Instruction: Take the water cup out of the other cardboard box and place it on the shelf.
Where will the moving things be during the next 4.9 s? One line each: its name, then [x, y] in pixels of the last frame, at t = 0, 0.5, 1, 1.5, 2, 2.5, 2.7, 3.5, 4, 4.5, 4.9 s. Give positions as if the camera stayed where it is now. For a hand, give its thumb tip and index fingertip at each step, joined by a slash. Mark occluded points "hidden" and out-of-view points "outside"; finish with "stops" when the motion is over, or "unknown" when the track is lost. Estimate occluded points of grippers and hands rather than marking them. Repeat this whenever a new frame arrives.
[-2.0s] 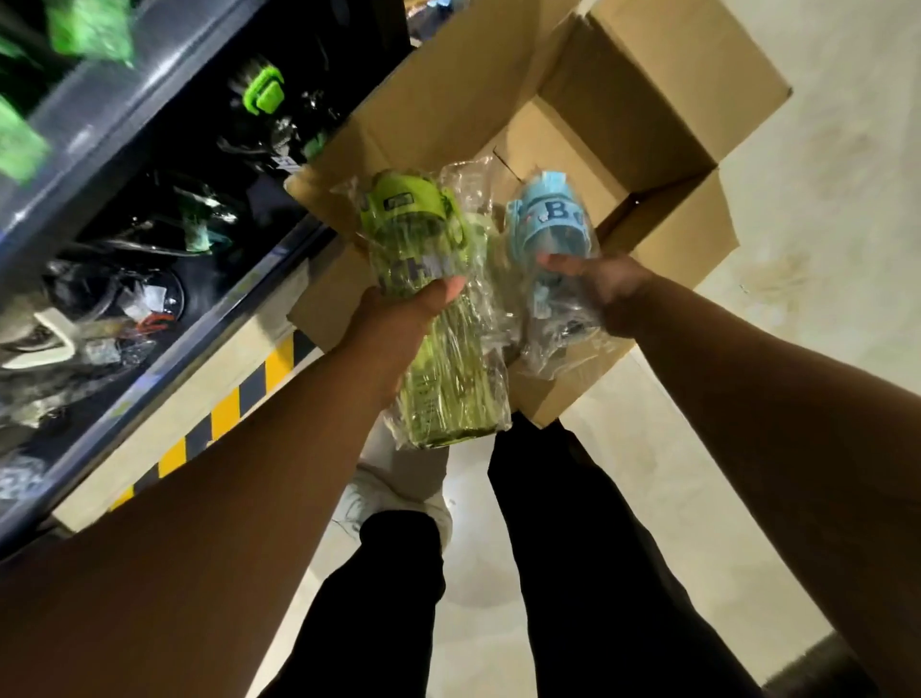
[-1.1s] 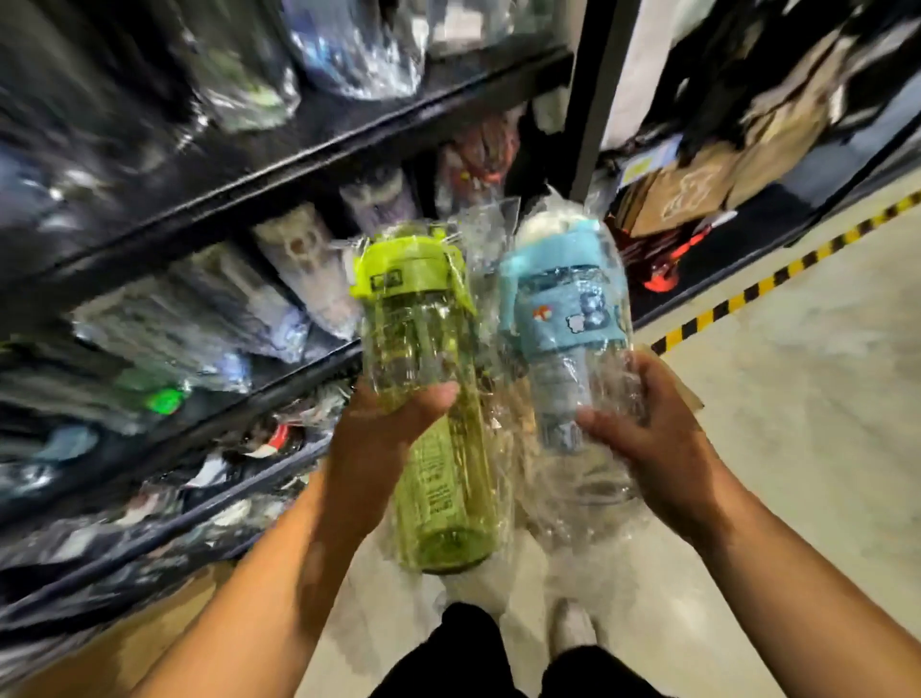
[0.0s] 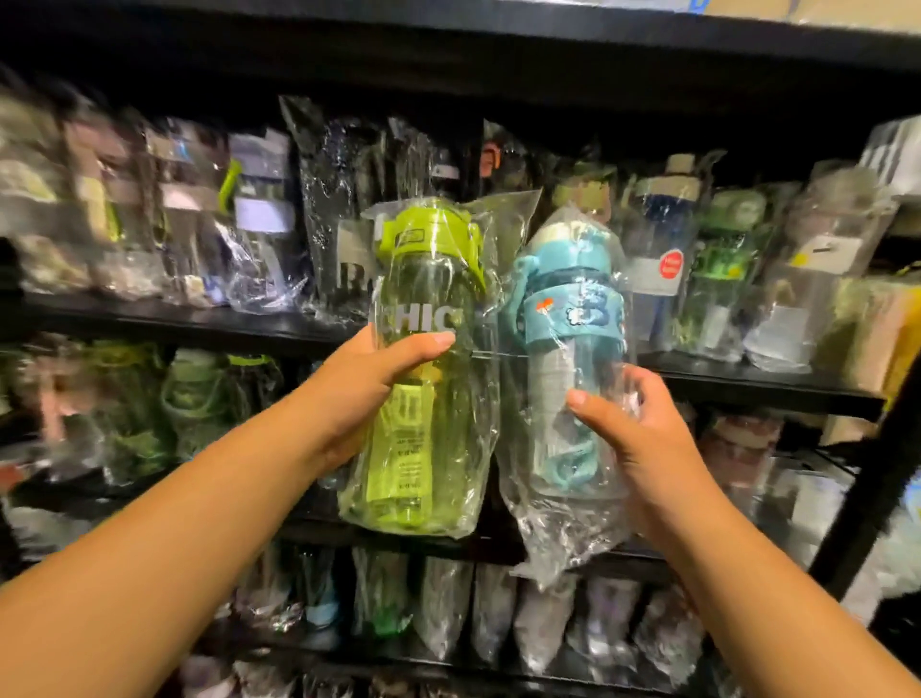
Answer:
lime green CHIC bottle: [422, 370] [357, 245] [360, 238] [373, 259] [371, 262] [370, 266] [369, 268] [371, 262] [404, 232] [430, 232] [422, 229]
light blue bear bottle: [573, 367] [516, 227] [502, 257] [498, 261] [498, 255] [490, 255] [493, 255] [503, 247] stops
left hand: [454, 335]/[438, 320] [384, 212]/[382, 205] [386, 211]/[379, 202] [404, 236]/[384, 220] [399, 240]/[379, 223] [399, 244]/[374, 227] [399, 247]/[375, 229] [398, 245]/[375, 227] [426, 211]/[404, 207] [358, 294]/[358, 283] [358, 307]/[357, 294]
right hand: [558, 397]/[589, 359] [482, 251]/[547, 214] [469, 288]/[536, 251] [462, 295]/[532, 259] [464, 298]/[530, 258] [456, 299]/[523, 260] [455, 298]/[522, 260] [461, 290]/[529, 260] [391, 288]/[437, 244] [399, 286]/[456, 247] [387, 280]/[455, 250]

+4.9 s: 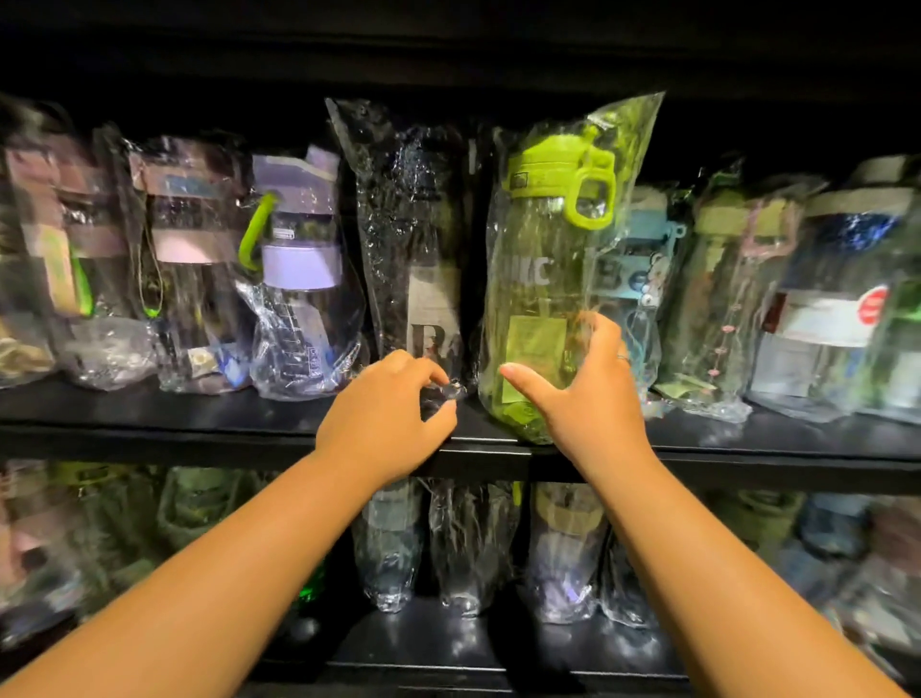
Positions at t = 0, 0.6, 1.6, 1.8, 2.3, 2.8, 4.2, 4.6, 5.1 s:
lime green CHIC bottle: [543, 285] [516, 279] [532, 265] stops
left hand: [454, 399]/[446, 376] [458, 401]/[447, 369] outside/[580, 642] outside outside outside outside outside outside
right hand: [503, 363]/[585, 310] [477, 344]/[560, 302] outside/[677, 688] outside outside outside outside outside outside

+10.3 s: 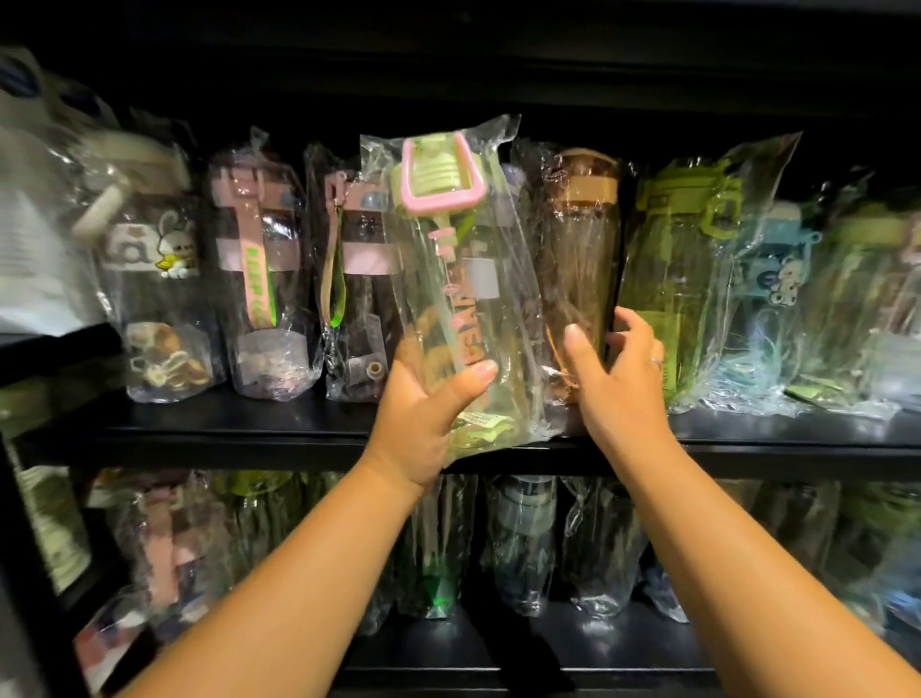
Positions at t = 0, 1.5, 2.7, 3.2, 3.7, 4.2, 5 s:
white-lidded bunny bottle: [151, 266] [151, 266] [151, 266] [151, 266] [151, 266] [167, 268] [112, 275]
left hand: [499, 386]/[466, 324] [381, 404]/[374, 352] [382, 405]/[371, 349] [367, 407]/[374, 377] [201, 373]/[109, 322] [209, 347]/[124, 314] [182, 392]/[77, 334]
right hand: [560, 329]/[593, 311] [445, 387]/[523, 310] [431, 358]/[498, 317] [428, 363]/[491, 318] [245, 375]/[284, 316] [242, 368]/[291, 312] [311, 344]/[355, 307]

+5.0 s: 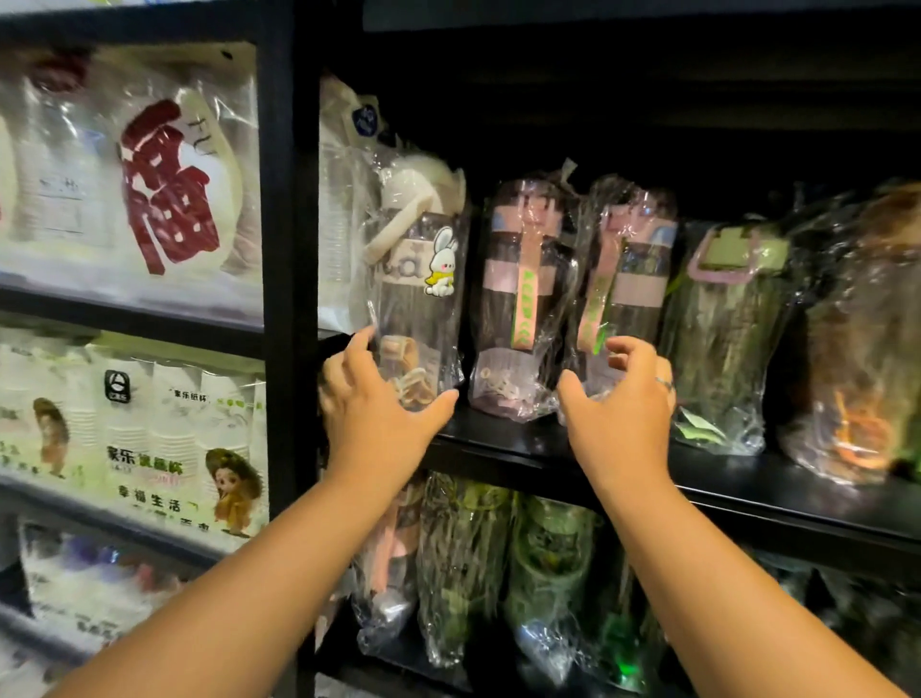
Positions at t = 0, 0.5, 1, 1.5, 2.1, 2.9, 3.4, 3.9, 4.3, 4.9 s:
pale green bottle with pink handle: [724, 338] [724, 338] [724, 338] [724, 338] [724, 338] [724, 338] [724, 338] [724, 329] [714, 333] [750, 342]
orange CHEER bottle: [863, 338] [863, 338] [863, 338] [863, 338] [863, 338] [863, 338] [863, 338] [873, 331] outside outside
pink bottle with strap: [626, 302] [620, 300] [624, 305] [644, 309] [637, 308] [608, 316] stops
left hand: [457, 401]/[384, 336] [531, 405]/[477, 346] [541, 407]/[477, 345] [557, 369]/[466, 324] [540, 388]/[471, 331] [544, 410]/[478, 351] [798, 430]/[700, 351] [771, 413]/[656, 347] [760, 402]/[647, 354] [800, 428]/[682, 352]
right hand: [574, 372]/[620, 339] [568, 364]/[647, 359] [587, 388]/[656, 358] [599, 395]/[669, 358] [592, 395]/[664, 355] [681, 422]/[722, 383] [823, 419]/outside [814, 413]/[890, 409] [871, 440]/outside [865, 440]/outside

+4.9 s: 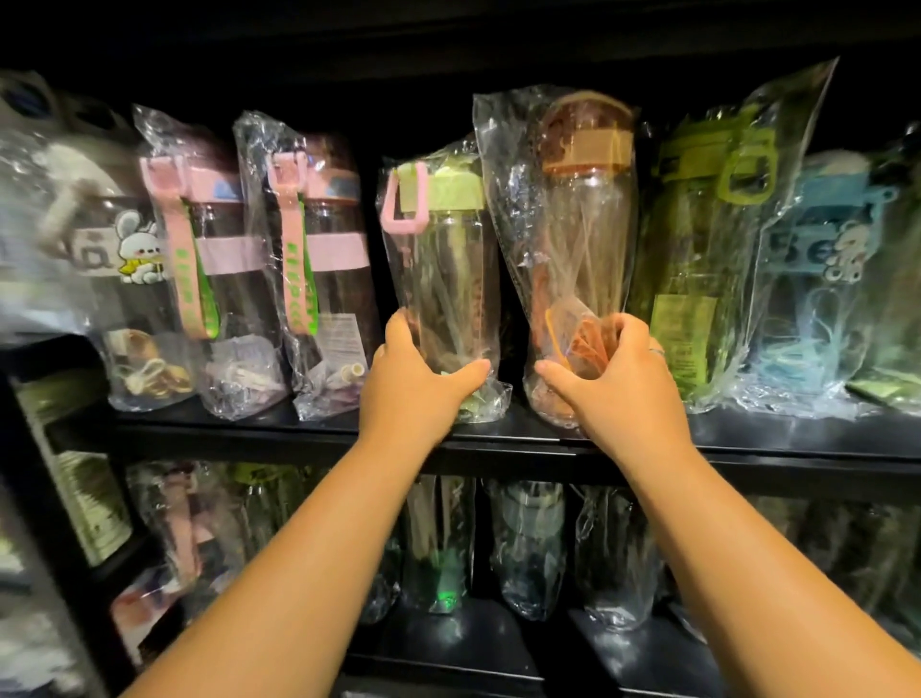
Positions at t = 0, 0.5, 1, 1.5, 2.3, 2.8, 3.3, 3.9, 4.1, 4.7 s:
light blue bear bottle: [809, 276] [809, 276] [809, 276] [795, 275] [826, 285] stops
pale green bottle with pink handle: [899, 309] [899, 309] [899, 309] [899, 309] [899, 309] outside outside outside outside outside
left hand: [488, 358]/[401, 303] [499, 377]/[408, 314] [774, 394]/[654, 296] [740, 354]/[615, 299] [734, 353]/[619, 304] [739, 367]/[610, 301] [760, 385]/[625, 294] outside outside outside
right hand: [539, 359]/[609, 316] [576, 397]/[643, 326] [790, 369]/[888, 324] [754, 348]/[836, 327] [819, 382]/[871, 331] outside outside outside outside outside

